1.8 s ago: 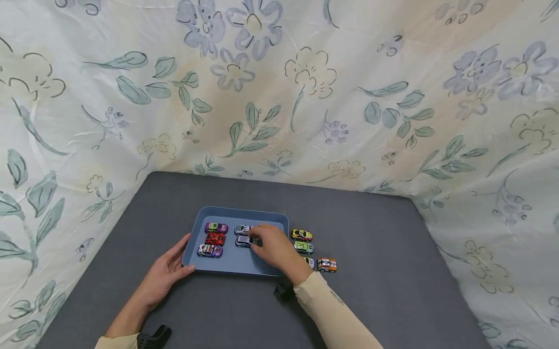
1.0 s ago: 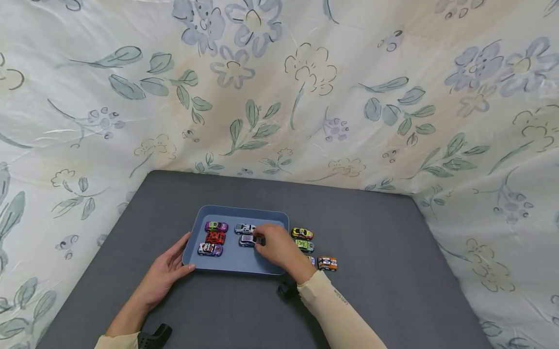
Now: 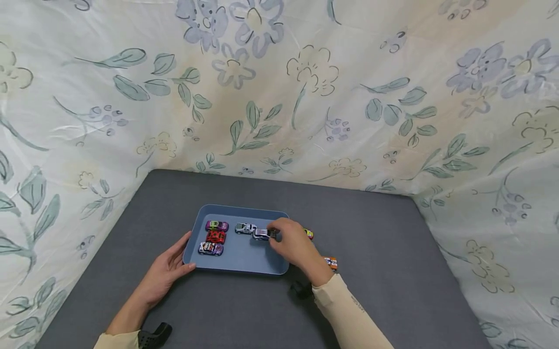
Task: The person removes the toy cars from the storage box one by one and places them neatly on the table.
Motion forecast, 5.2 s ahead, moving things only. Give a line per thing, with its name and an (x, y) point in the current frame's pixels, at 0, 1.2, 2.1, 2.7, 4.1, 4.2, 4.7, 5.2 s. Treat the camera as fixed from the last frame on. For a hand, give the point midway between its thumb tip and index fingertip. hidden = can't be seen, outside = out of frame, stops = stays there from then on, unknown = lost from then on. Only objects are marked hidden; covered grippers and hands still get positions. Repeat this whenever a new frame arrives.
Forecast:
navy and silver toy car: (265, 234) (280, 230) (314, 233) (324, 236) (327, 246) stops
right hand: (269, 237) (287, 233) (321, 236) (330, 240) (335, 248) (336, 248) (336, 250) (333, 240)

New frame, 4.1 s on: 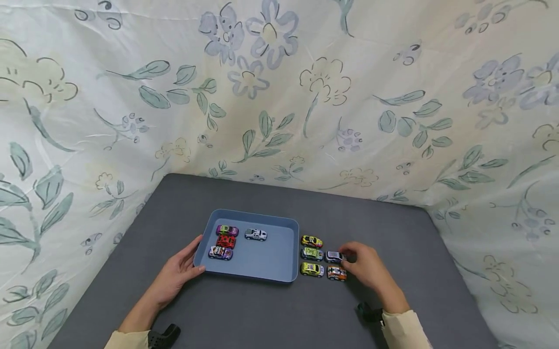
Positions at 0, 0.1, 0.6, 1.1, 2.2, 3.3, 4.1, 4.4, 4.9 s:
right hand: (344, 259) (344, 259) (344, 260) (342, 251) (305, 232) (278, 226) (267, 224) (263, 227) (259, 231)

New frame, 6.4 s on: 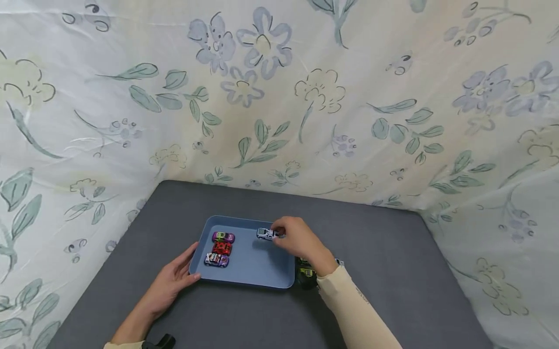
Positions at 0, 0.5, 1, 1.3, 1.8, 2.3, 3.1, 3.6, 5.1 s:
light blue and white toy car: (267, 234) (286, 230) (296, 234) (303, 235) (313, 238) (322, 240) (329, 246) (329, 249) hidden
right hand: (273, 236) (292, 233) (302, 237) (309, 239) (319, 242) (329, 245) (335, 249) (336, 251) (317, 234)

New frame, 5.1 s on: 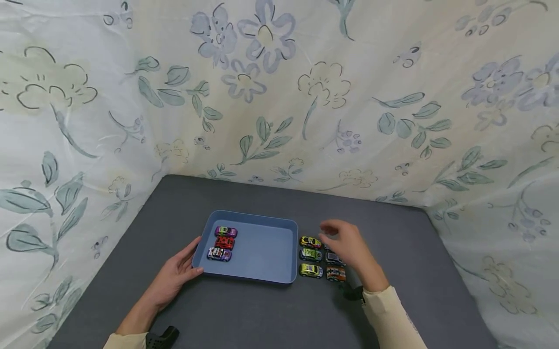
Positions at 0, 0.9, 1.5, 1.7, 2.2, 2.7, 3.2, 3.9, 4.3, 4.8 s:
right hand: (322, 232) (282, 238) (258, 244) (250, 248) (237, 255) (229, 255) (224, 257) (225, 260) (231, 262) (234, 259)

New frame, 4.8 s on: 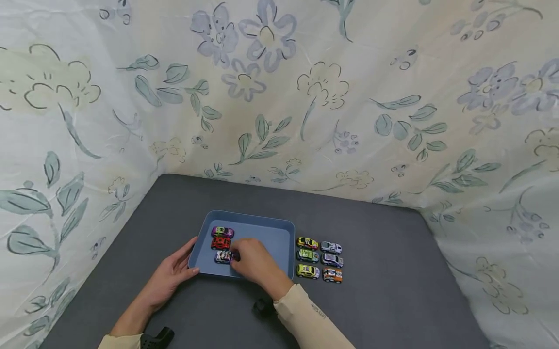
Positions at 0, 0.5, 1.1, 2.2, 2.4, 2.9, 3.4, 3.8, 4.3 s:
white and purple toy car: (227, 257) (237, 257) (252, 254) (282, 253) (290, 254) (308, 255) (328, 260) (340, 265) (356, 271)
right hand: (231, 259) (242, 259) (257, 257) (287, 257) (297, 258) (319, 260) (337, 264) (350, 270) (364, 276)

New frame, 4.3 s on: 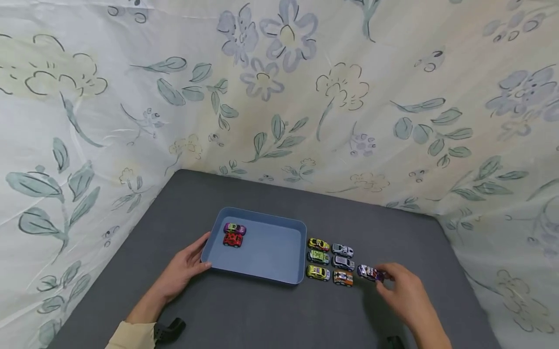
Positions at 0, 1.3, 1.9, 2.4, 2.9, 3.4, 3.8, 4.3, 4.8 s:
white and purple toy car: (370, 273) (367, 282) stops
right hand: (378, 279) (377, 286) (374, 286) (369, 275) (330, 252) (292, 241) (275, 239) (260, 241) (244, 243)

